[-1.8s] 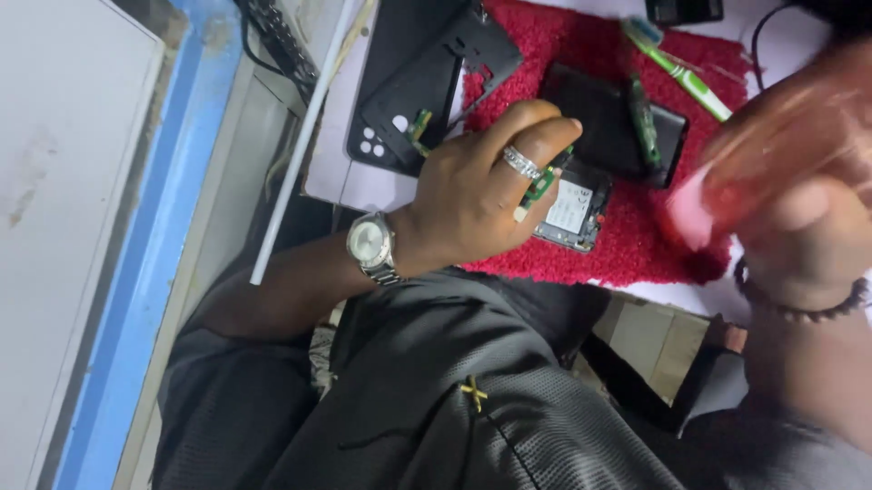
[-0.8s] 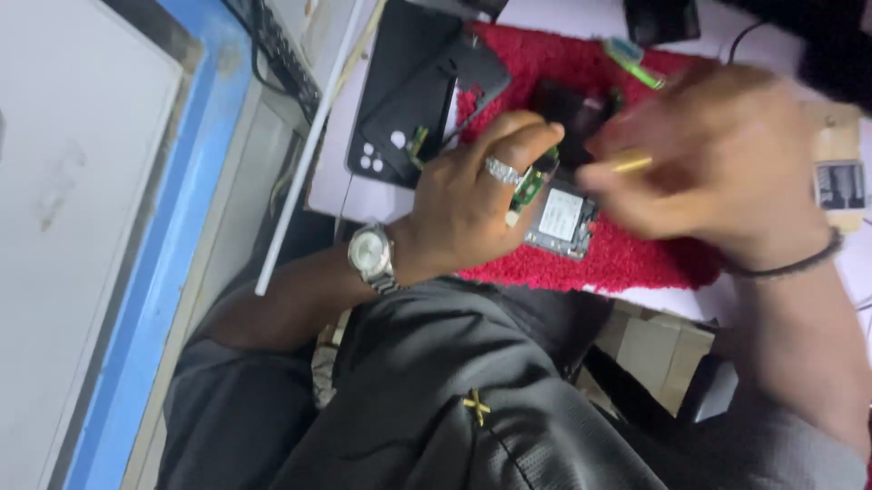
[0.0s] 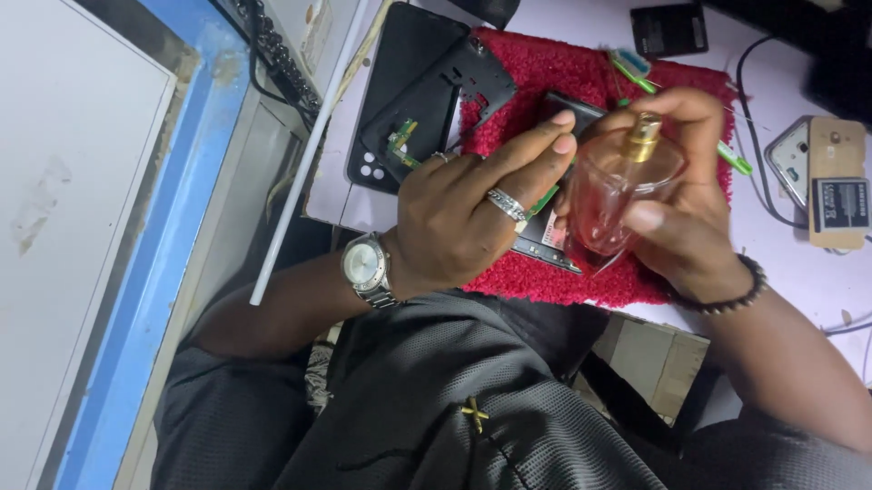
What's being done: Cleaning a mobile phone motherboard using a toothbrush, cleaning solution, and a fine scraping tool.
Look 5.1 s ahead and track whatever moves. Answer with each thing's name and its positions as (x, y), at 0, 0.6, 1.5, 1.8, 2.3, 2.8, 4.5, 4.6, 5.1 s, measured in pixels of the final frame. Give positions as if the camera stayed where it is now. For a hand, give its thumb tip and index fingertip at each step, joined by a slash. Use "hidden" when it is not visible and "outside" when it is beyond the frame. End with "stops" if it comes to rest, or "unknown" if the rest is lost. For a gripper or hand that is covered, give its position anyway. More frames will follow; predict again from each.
green phone motherboard: (541, 204) (545, 210) (554, 216) (552, 215) (551, 212) (551, 213) (555, 328) (554, 326) (552, 316)
pink glass spray bottle with gold nozzle: (620, 191) (603, 215) (604, 216) (606, 212) (602, 210) (596, 218) outside stops
green and white toothbrush: (674, 109) (674, 109) (674, 109) (674, 109) (674, 109) (674, 109) (674, 109) (674, 109) (717, 83)
left hand: (541, 166)/(569, 142) (550, 180)/(569, 158) (562, 197)/(573, 168) (555, 193)/(571, 165) (553, 190)/(571, 162) (551, 188)/(571, 165) (581, 289)/(616, 273) (631, 370)/(645, 364) (558, 270)/(599, 270)
right hand: (613, 216)/(651, 123) (562, 247)/(627, 184) (567, 224)/(613, 191) (569, 220)/(621, 193) (561, 222)/(615, 188) (555, 229)/(610, 188) outside (703, 8)/(712, 24) (701, 103)/(707, 93)

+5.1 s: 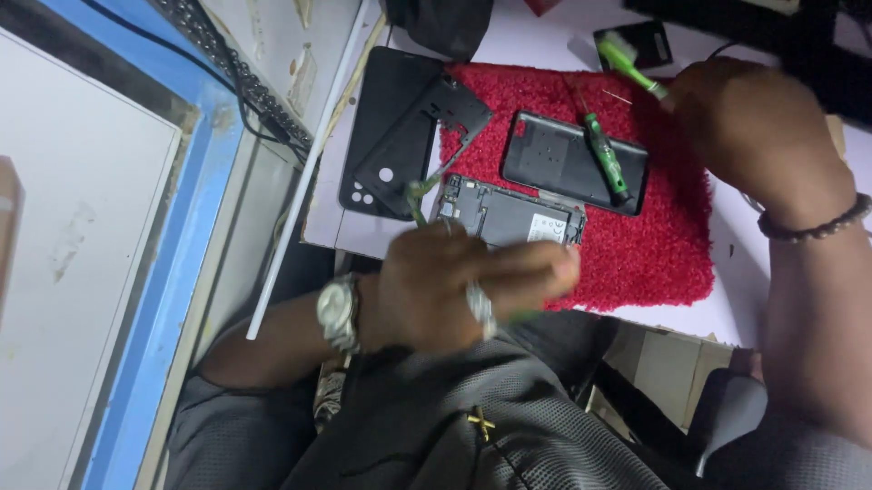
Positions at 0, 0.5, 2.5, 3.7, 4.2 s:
green phone motherboard: (522, 316) (481, 180) (522, 304) (521, 237) (516, 233)
green and white toothbrush: (664, 95) (593, 181) (700, 292) (608, 239) (760, 176)
left hand: (530, 275)/(554, 269) (500, 159)/(492, 135) (539, 326)/(545, 317) (534, 275)/(533, 231) (534, 262)/(539, 224)
right hand: (670, 113)/(677, 103) (616, 179)/(597, 166) (708, 282)/(710, 284) (597, 256)/(629, 219) (800, 193)/(770, 203)

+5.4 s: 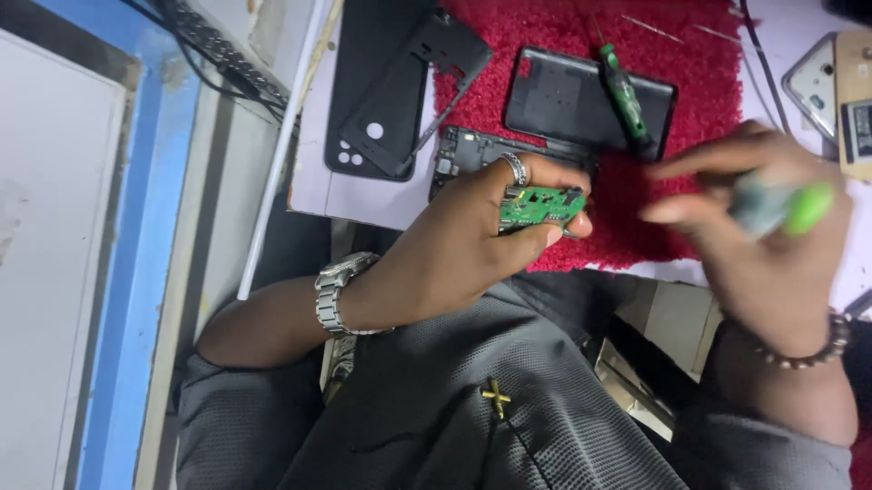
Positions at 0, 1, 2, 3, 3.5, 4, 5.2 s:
green phone motherboard: (542, 207) (559, 246) (567, 271) (574, 244) (590, 232) (556, 237) hidden
green and white toothbrush: (777, 208) (665, 173) (681, 196) (781, 66) (695, 251) (705, 228) (673, 202)
left hand: (560, 232)/(582, 192) (571, 268)/(586, 173) (573, 299)/(601, 189) (573, 293)/(588, 180) (598, 286)/(588, 156) (550, 249)/(597, 201) (559, 220)/(596, 184)
right hand: (642, 215)/(659, 179) (596, 221)/(587, 236) (595, 250)/(591, 282) (728, 83)/(798, 113) (587, 247)/(586, 228) (593, 239)/(598, 210) (653, 215)/(682, 182)

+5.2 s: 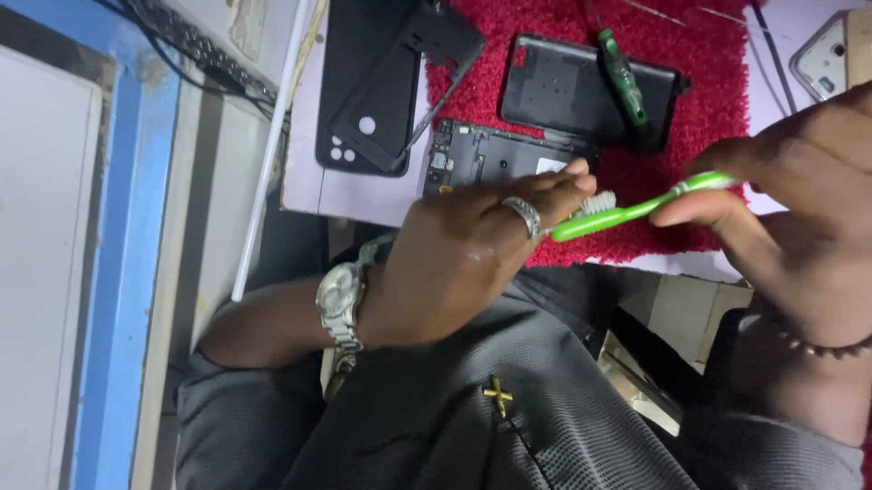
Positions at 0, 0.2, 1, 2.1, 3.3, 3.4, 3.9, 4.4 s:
green phone motherboard: hidden hidden hidden (541, 183) (538, 184) (544, 185) (540, 184) (560, 216)
green and white toothbrush: (673, 195) (674, 191) (668, 185) (614, 178) (637, 161) (614, 175) (726, 125) (817, 23)
left hand: (555, 215)/(591, 179) (552, 217)/(588, 175) (555, 213)/(589, 172) (554, 220)/(587, 172) (549, 217)/(587, 144) (545, 218)/(590, 145) (547, 202)/(576, 136) (570, 233)/(608, 200)
right hand: (652, 209)/(682, 173) (652, 202)/(687, 175) (645, 195)/(686, 155) (595, 189)/(647, 152) (623, 171)/(663, 152) (609, 183)/(654, 159) (739, 128)/(747, 130) (813, 68)/(808, 63)

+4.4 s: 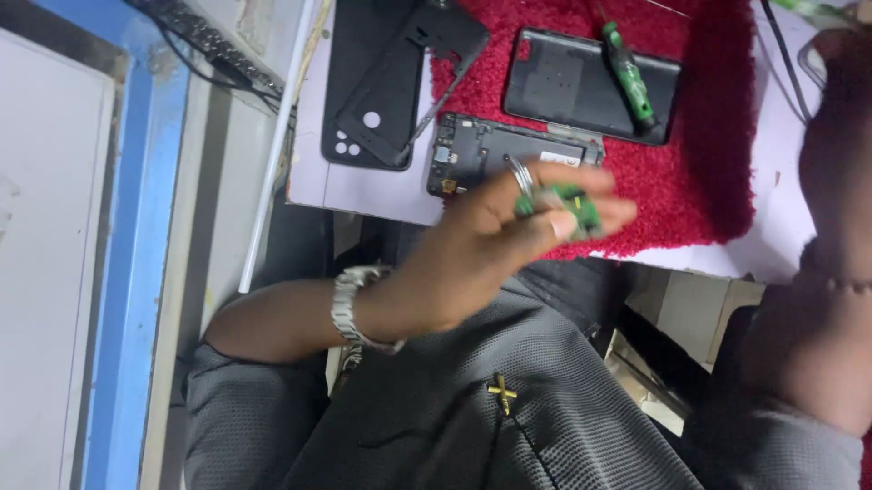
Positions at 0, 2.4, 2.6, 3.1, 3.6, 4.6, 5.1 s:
green phone motherboard: (561, 208) (737, 344) (673, 242) (608, 218) (745, 110) (577, 198) (575, 186)
green and white toothbrush: (824, 12) (737, 72) stops
left hand: (570, 225)/(610, 192) (750, 354)/(761, 340) (669, 247)/(683, 194) (604, 250)/(612, 171) (776, 147)/(823, 28) (597, 224)/(615, 139) (592, 218)/(609, 124)

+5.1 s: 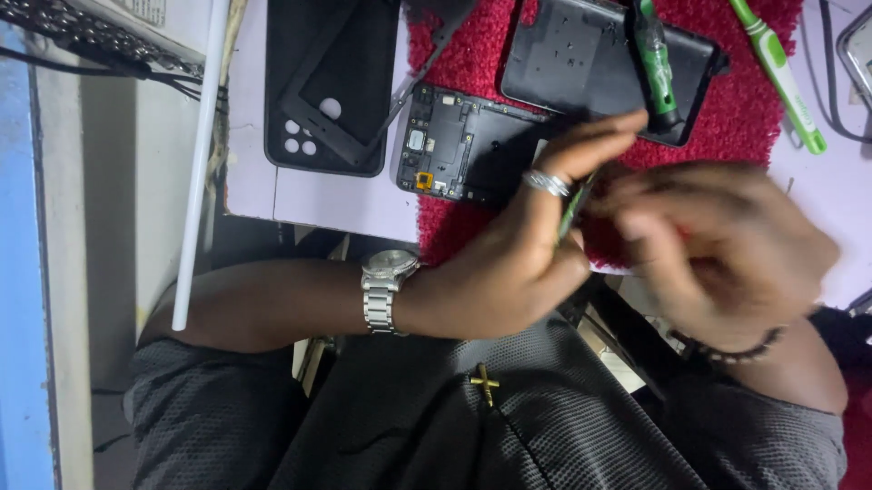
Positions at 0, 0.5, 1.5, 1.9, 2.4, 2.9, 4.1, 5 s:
green phone motherboard: (575, 207) (595, 196) (581, 196) (583, 207) (581, 199) (572, 197) (574, 188) (574, 189)
left hand: (590, 241)/(628, 139) (596, 220)/(601, 168) (582, 226)/(588, 166) (579, 229)/(582, 191) (576, 217)/(580, 179) (574, 215)/(573, 179) (576, 209)/(583, 157) (580, 212)/(586, 164)
right hand: (628, 207)/(633, 200) (670, 175)/(686, 173) (618, 195)/(638, 199) (637, 177)/(639, 193) (630, 171)/(624, 188) (604, 179)/(617, 183) (624, 178)/(644, 176) (616, 178)/(647, 179)

